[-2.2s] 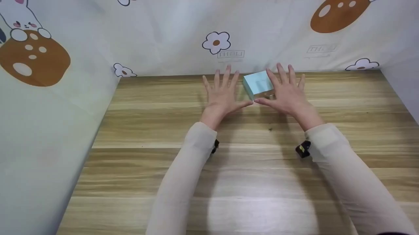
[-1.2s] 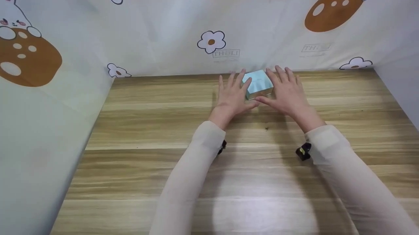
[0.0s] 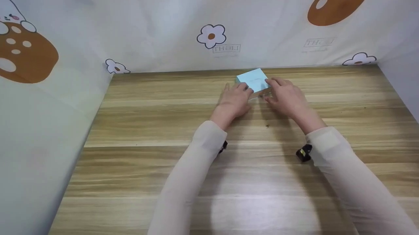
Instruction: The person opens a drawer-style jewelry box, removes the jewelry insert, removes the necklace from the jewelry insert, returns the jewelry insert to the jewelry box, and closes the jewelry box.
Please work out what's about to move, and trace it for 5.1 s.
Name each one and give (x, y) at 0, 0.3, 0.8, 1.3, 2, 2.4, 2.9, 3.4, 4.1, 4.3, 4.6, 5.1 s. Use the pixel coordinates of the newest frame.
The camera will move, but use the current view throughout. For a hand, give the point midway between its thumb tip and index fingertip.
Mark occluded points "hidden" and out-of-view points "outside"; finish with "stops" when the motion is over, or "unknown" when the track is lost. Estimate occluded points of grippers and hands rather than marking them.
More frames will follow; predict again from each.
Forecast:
light blue jewelry box: (253, 83) (250, 86) (247, 88) (241, 90) (234, 96) (229, 101) (225, 105) stops
left hand: (249, 101) (246, 102) (243, 101) (239, 104) (230, 103) (229, 104) (228, 107) (226, 108) stops
right hand: (264, 91) (264, 95) (259, 97) (254, 100) (243, 102) (238, 103) (233, 105) (231, 106) (232, 108) stops

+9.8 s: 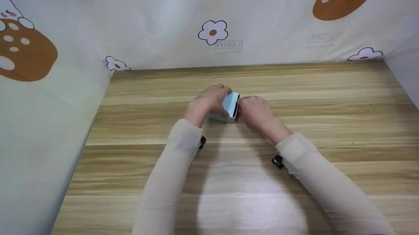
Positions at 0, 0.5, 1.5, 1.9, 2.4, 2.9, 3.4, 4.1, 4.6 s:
right hand: (239, 110) (239, 110) (240, 111) (242, 111) (243, 112) (244, 112) (245, 113) stops

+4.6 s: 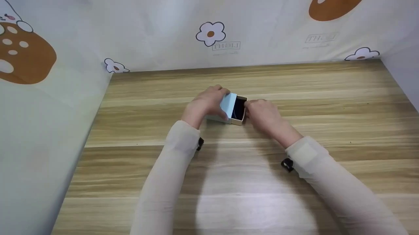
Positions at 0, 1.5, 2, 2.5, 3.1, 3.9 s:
right hand: (245, 114) (249, 116) (252, 116) (255, 117) (254, 116) (259, 116)

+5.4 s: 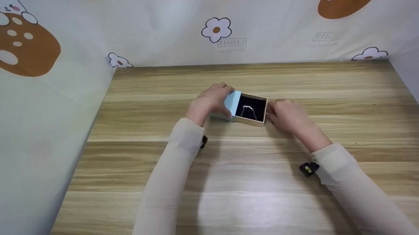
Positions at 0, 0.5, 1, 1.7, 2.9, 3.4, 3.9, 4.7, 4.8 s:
right hand: (268, 117) (269, 106) (253, 107) (246, 110) (245, 108) (245, 110) (245, 108) stops

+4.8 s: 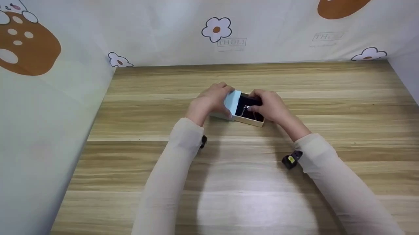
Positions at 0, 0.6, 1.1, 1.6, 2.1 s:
black foam jewelry insert: (249, 108) (251, 107) (251, 106) (254, 101) (257, 87)
thin silver necklace: (247, 108) (249, 105) (249, 104) (254, 95) (260, 86)
right hand: (246, 106) (248, 104) (248, 103) (254, 96) (259, 86)

